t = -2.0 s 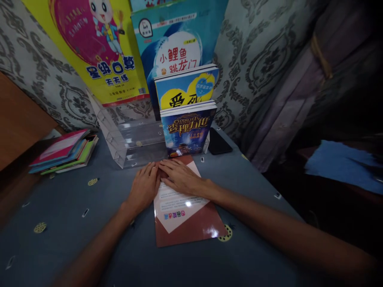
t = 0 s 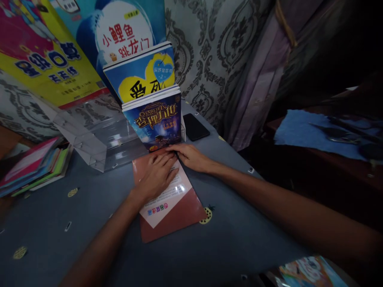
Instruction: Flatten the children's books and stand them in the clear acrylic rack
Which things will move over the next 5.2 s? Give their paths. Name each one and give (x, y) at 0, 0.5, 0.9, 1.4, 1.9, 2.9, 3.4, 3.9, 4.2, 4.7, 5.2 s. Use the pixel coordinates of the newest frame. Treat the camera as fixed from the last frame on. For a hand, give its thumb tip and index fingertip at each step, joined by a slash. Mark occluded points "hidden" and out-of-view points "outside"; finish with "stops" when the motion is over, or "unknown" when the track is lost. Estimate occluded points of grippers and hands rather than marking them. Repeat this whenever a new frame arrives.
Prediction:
left hand: (177, 169)/(178, 159) (177, 169)/(178, 159) (177, 169)/(179, 160) (181, 174)/(185, 165) (181, 180)/(185, 170) (183, 186)/(186, 173) (185, 191)/(186, 176) (187, 195)/(189, 181) (190, 198)/(191, 183) (194, 207)/(193, 191) (197, 215)/(197, 197)
right hand: (178, 154)/(162, 150) (181, 153)/(166, 151) (181, 153)/(166, 152) (182, 154)/(168, 155) (188, 159)/(170, 156) (189, 160)/(173, 160) (192, 168)/(173, 166) (194, 168)/(176, 167) (195, 168)/(177, 168) (193, 170)/(178, 174) (192, 170)/(179, 174)

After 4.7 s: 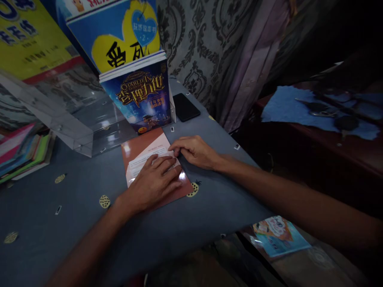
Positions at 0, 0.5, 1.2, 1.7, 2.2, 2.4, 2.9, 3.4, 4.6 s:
left hand: (182, 182)/(182, 168) (185, 188)/(186, 173) (188, 195)/(188, 182) (192, 205)/(189, 189) (191, 213)/(190, 191) (192, 220)/(188, 198) (191, 224)/(186, 201) (178, 237)/(173, 213) (124, 242)/(140, 227)
right hand: (182, 149)/(168, 153) (182, 149)/(169, 153) (182, 155)/(170, 161) (183, 161)/(173, 167) (185, 169)/(173, 175) (195, 196)/(174, 188) (192, 209)/(173, 191) (190, 210)/(171, 192) (143, 227)/(125, 218)

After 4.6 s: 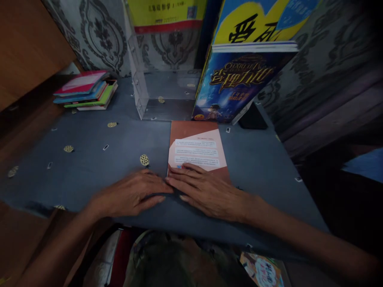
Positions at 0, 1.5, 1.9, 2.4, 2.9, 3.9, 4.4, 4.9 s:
thin reddish-brown and pink children's picture books: (197, 154) (197, 154) (197, 154) (197, 154) (197, 154) (198, 204) (201, 220) (211, 155)
left hand: (164, 198)/(178, 195) (168, 184)/(176, 171) (171, 169)/(177, 160) (178, 147)/(179, 148) (175, 132)/(179, 132) (172, 173)/(187, 163) (167, 175)/(187, 169) (174, 158)/(180, 156)
right hand: (179, 197)/(164, 181) (180, 165)/(166, 161) (179, 158)/(168, 153) (175, 139)/(168, 138) (178, 134)/(172, 124) (229, 258)/(217, 203) (231, 236)/(220, 223) (272, 180)/(233, 178)

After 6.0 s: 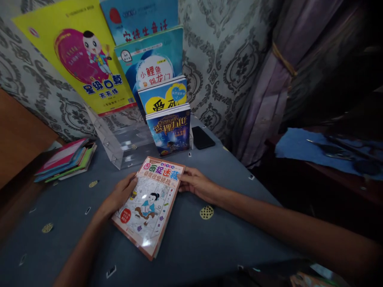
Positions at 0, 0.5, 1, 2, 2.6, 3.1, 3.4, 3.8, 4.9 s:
thin reddish-brown and pink children's picture books: (150, 203) (146, 203) (149, 201) (149, 196) (149, 196) (149, 203) (148, 205) (160, 203) (165, 199)
left hand: (140, 177)/(142, 174) (148, 175)/(150, 168) (160, 175)/(163, 167) (178, 191)/(178, 188) (179, 192)/(178, 188) (160, 180)/(160, 175) (154, 178)/(154, 171) (151, 178)/(149, 175) (194, 235)/(189, 217)
right hand: (173, 175)/(173, 173) (173, 179)/(172, 177) (181, 176)/(178, 174) (187, 171)/(182, 169) (186, 175)/(180, 175) (185, 178)/(177, 180) (183, 182)/(177, 184) (182, 178)/(177, 180) (184, 197)/(174, 184)

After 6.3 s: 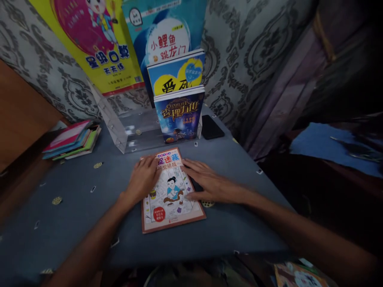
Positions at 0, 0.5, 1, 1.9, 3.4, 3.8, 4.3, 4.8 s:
thin reddish-brown and pink children's picture books: (169, 187) (169, 187) (167, 186) (170, 180) (167, 173) (165, 167) (162, 156) (162, 158)
left hand: (160, 169)/(160, 162) (141, 158)/(138, 150) (150, 165)/(151, 157) (151, 176)/(155, 162) (151, 176)/(154, 163) (149, 171)/(152, 158) (147, 162)/(148, 147) (149, 171)/(149, 156)
right hand: (185, 198)/(177, 167) (177, 182)/(177, 163) (180, 179)/(178, 159) (185, 169)/(186, 168) (186, 164)/(182, 160) (186, 159)/(180, 153) (181, 150)/(177, 142) (186, 157)/(180, 146)

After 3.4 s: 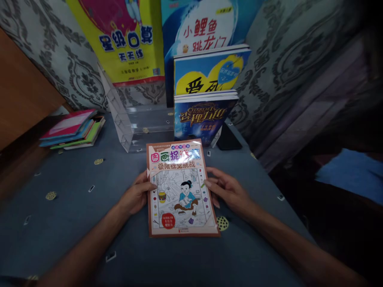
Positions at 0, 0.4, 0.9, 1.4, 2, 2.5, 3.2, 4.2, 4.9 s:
thin reddish-brown and pink children's picture books: (180, 188) (180, 183) (178, 170) (177, 172) (178, 172) (176, 172) (174, 171) (158, 161) (154, 156)
left hand: (158, 187)/(163, 171) (157, 182)/(161, 166) (156, 171)/(158, 153) (157, 181)/(158, 163) (158, 182)/(159, 164) (157, 181)/(159, 162) (157, 181)/(159, 161) (146, 173)/(143, 160) (144, 170)/(141, 159)
right hand: (202, 180)/(194, 171) (204, 175)/(194, 165) (200, 164)/(192, 152) (204, 173)/(195, 156) (204, 173)/(193, 163) (202, 174)/(192, 162) (201, 174)/(192, 162) (191, 169)/(180, 154) (186, 159)/(177, 146)

